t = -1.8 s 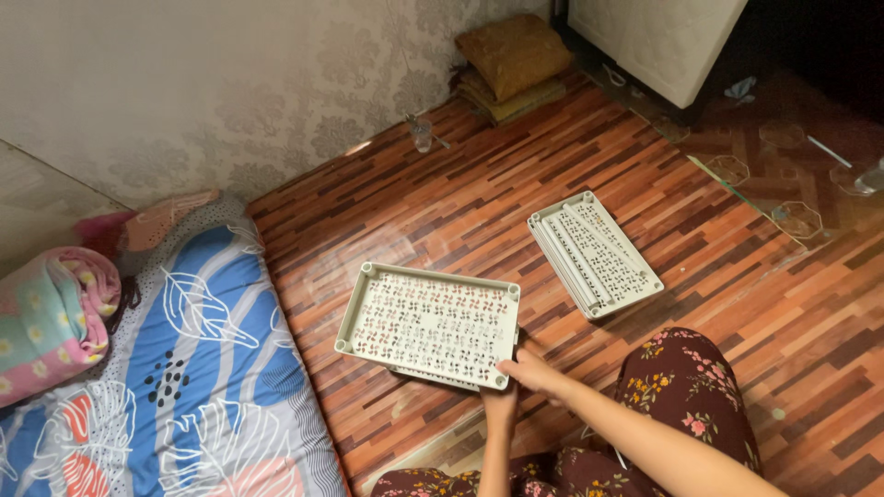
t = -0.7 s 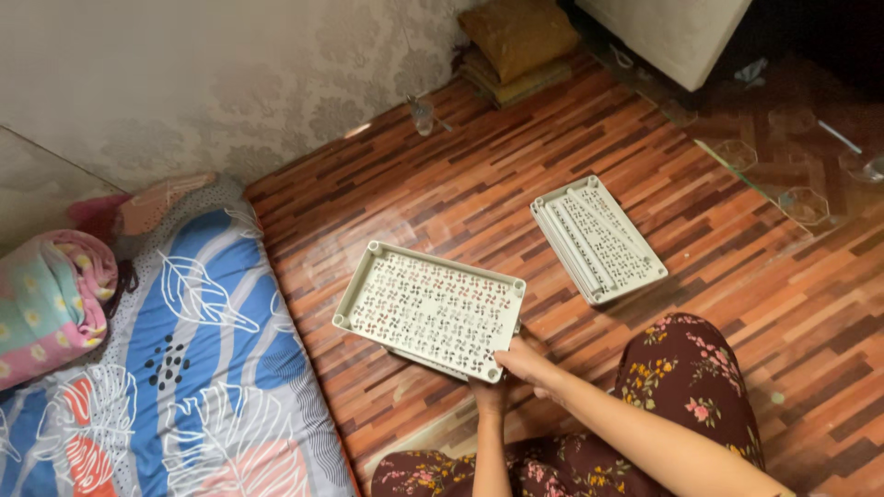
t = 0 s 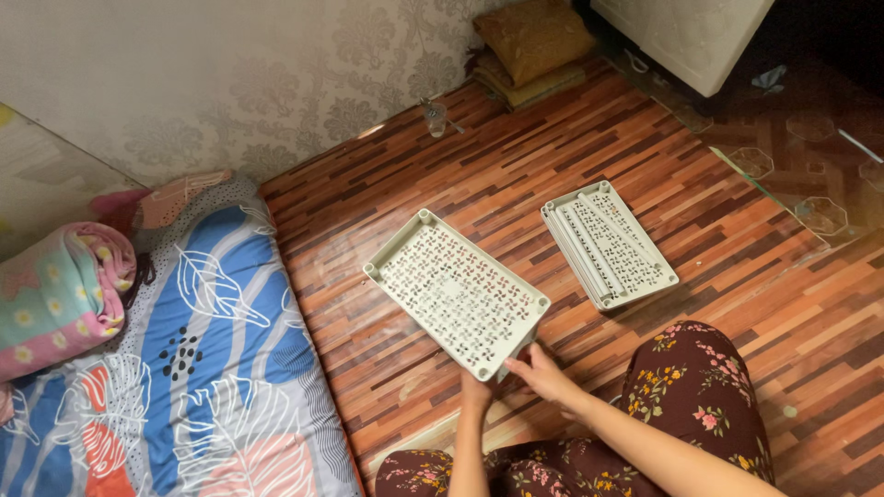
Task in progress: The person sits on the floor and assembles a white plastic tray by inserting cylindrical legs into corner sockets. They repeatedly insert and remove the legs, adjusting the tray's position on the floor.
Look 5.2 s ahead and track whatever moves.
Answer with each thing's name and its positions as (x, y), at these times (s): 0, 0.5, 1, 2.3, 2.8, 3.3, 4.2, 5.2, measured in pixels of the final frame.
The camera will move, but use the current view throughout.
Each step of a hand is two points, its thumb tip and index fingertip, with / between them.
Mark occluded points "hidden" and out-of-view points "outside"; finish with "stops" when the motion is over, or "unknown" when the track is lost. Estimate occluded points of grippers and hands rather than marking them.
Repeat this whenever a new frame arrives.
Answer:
white perforated plastic tray: (454, 293) (443, 294) (448, 300) (451, 312) (451, 311) (449, 320) (452, 312) (453, 301)
white tray with upright legs: (458, 329) (460, 328) (458, 333) hidden hidden (458, 347) (463, 341) hidden
left hand: (496, 357)/(490, 341) (461, 371)/(451, 360) (532, 372)/(513, 355) (531, 375)/(521, 364) (528, 371)/(520, 358) (542, 374)/(524, 352) (487, 383)/(472, 374) (457, 379)/(452, 374)
right hand: (512, 363)/(516, 354) (513, 311)/(508, 310) (502, 348)/(508, 348) (504, 366)/(501, 372) (503, 364)/(512, 371) (508, 364)/(505, 364) (482, 393)/(462, 369) (445, 408)/(407, 395)

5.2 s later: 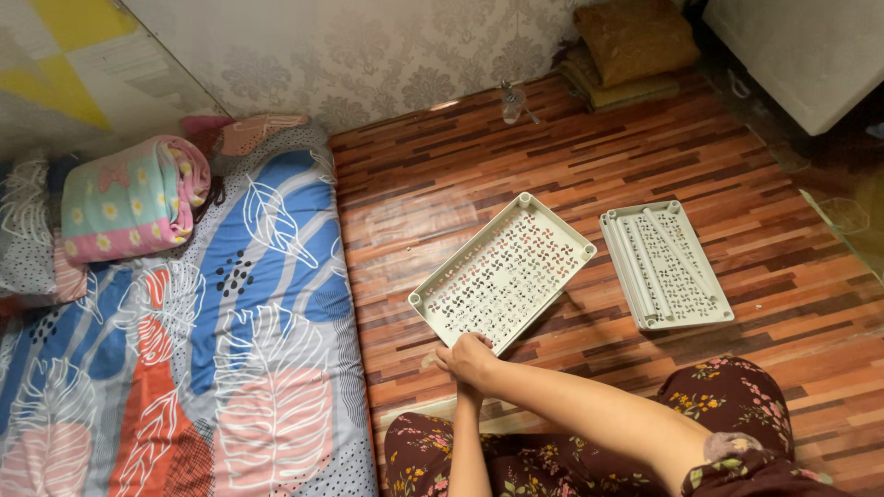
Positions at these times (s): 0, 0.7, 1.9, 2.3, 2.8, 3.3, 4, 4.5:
white perforated plastic tray: (503, 273) (506, 275) (517, 278) (516, 275) (514, 275) (513, 271) (531, 265) (526, 257)
white tray with upright legs: hidden hidden (509, 310) (510, 309) (508, 310) hidden hidden (516, 290)
left hand: (489, 349)/(486, 344) (494, 348)/(488, 339) (531, 351)/(520, 333) (532, 351)/(525, 335) (530, 352)/(523, 336) (439, 334)/(418, 322) (443, 313)/(434, 297) (515, 331)/(493, 321)
right hand: (477, 370)/(444, 350) (468, 361)/(474, 365) (523, 339)/(507, 333) (525, 342)/(510, 336) (526, 325)/(551, 305) (476, 358)/(463, 326) (467, 325)/(462, 304) (494, 346)/(489, 339)

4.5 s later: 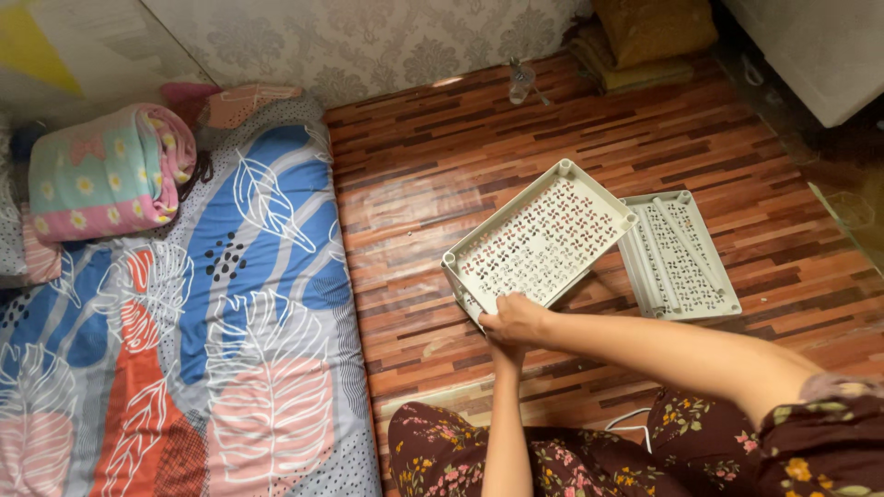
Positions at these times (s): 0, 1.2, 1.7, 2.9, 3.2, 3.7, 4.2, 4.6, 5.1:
white perforated plastic tray: (539, 243) (546, 250) (550, 252) (555, 251) (552, 258) (541, 257) (535, 247) (530, 251) (505, 269)
white tray with upright legs: (525, 276) (537, 274) (541, 276) (543, 281) (541, 285) (535, 291) (539, 285) (531, 287) (511, 299)
left hand: (524, 318)/(501, 308) (510, 320)/(493, 313) (505, 319)/(491, 313) (512, 320)/(504, 316) (511, 318)/(505, 314) (491, 313)/(494, 310) (462, 288)/(440, 288) (547, 327)/(534, 314) (588, 349)/(579, 333)
right hand: (506, 334)/(500, 326) (491, 326)/(499, 321) (492, 330)/(502, 325) (493, 321)/(497, 319) (490, 333)/(483, 317) (620, 277)/(604, 236) (617, 295)/(625, 269) (608, 309)/(619, 286) (580, 345)/(571, 323)

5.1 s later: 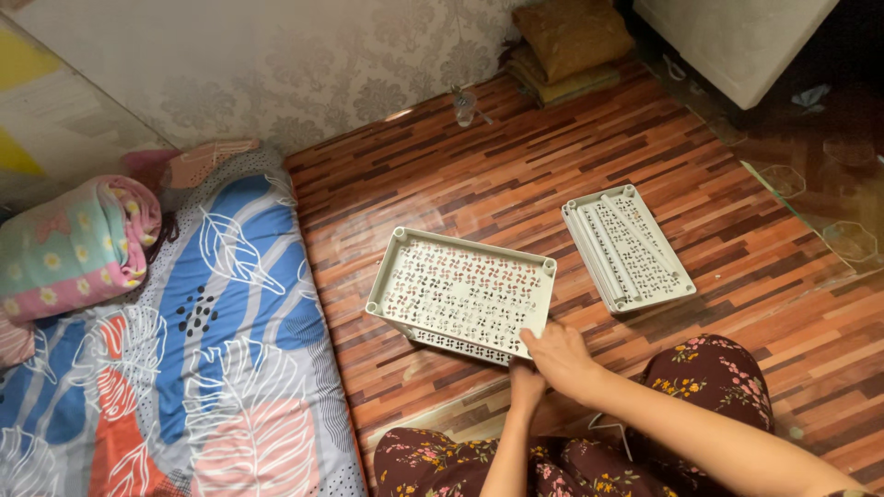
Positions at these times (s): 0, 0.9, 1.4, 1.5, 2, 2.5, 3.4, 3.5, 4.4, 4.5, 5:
white perforated plastic tray: (463, 291) (458, 273) (456, 269) (456, 269) (455, 274) (455, 276) (460, 272) (457, 272) (457, 273) (460, 270) (456, 280)
white tray with upright legs: (472, 320) (465, 299) (460, 297) (461, 298) (463, 299) hidden hidden hidden hidden hidden (467, 308)
left hand: (553, 359)/(543, 344) (485, 336)/(455, 323) (485, 338)/(454, 327) (485, 337)/(455, 328) (479, 339)/(450, 332) (475, 339)/(447, 334) (473, 340)/(446, 338) (474, 340)/(446, 338) (479, 350)/(458, 335) (481, 350)/(470, 335) (462, 350)/(461, 335)
right hand: (540, 356)/(529, 336) (470, 354)/(465, 339) (468, 342)/(471, 337) (468, 341)/(471, 334) (458, 361)/(452, 343) (458, 364)/(458, 358) (468, 367)/(450, 354) (466, 368)/(445, 355) (468, 376)/(433, 369) (482, 382)/(436, 366) (536, 330)/(521, 306)

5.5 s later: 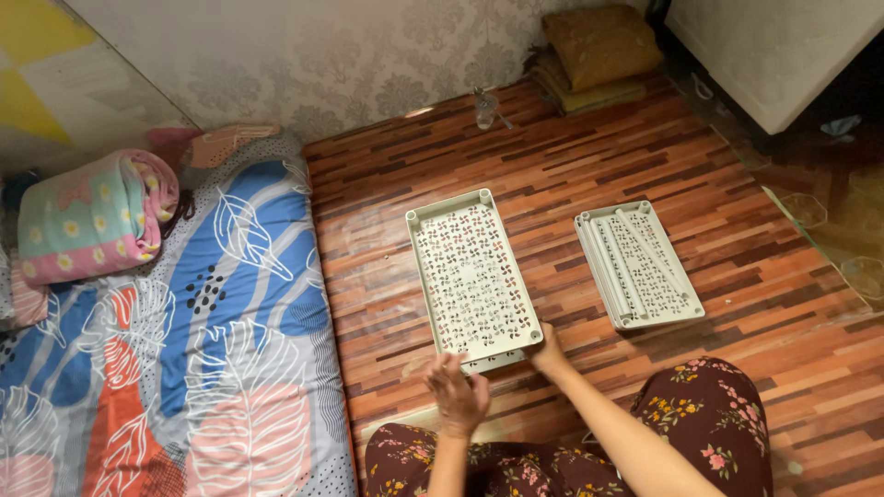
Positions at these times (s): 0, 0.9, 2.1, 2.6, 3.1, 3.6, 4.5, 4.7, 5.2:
left hand: (474, 371)/(464, 356) (519, 356)/(510, 343) (506, 362)/(503, 354) (511, 360)/(510, 351) (546, 364)/(528, 363) (547, 336)/(536, 338) (544, 342)/(533, 346) (548, 337)/(537, 340) (546, 348)/(532, 346)

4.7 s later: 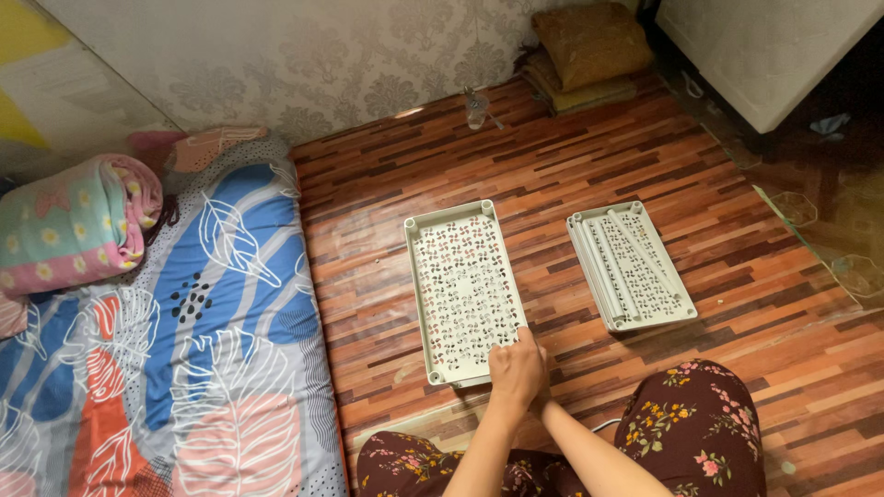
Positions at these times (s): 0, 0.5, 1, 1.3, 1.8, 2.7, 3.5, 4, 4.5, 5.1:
white perforated plastic tray: (466, 290) (472, 291) (476, 288) (476, 287) (479, 285) (487, 276) (492, 271) (454, 310) (464, 288) (459, 292)
white tray with upright legs: (477, 322) (482, 324) (484, 320) (483, 320) (484, 318) hidden (492, 303) (478, 308) (480, 298) (478, 300)
left hand: (538, 342)/(527, 346) (536, 353)/(522, 352) (533, 358)/(521, 354) (536, 351)/(526, 352) (463, 351)/(446, 338) (490, 351)/(494, 347) (483, 339)/(483, 336) (461, 322)/(467, 318) (457, 332)/(461, 326) (467, 359)/(464, 341)
right hand: (509, 350)/(512, 351) (513, 359)/(515, 348) (503, 366)/(506, 352) (506, 360)/(509, 355) (519, 350)/(514, 347) (507, 333)/(511, 311) (461, 353)/(470, 348) (455, 409)/(458, 400) (454, 380)/(461, 370) (561, 312)/(556, 293)

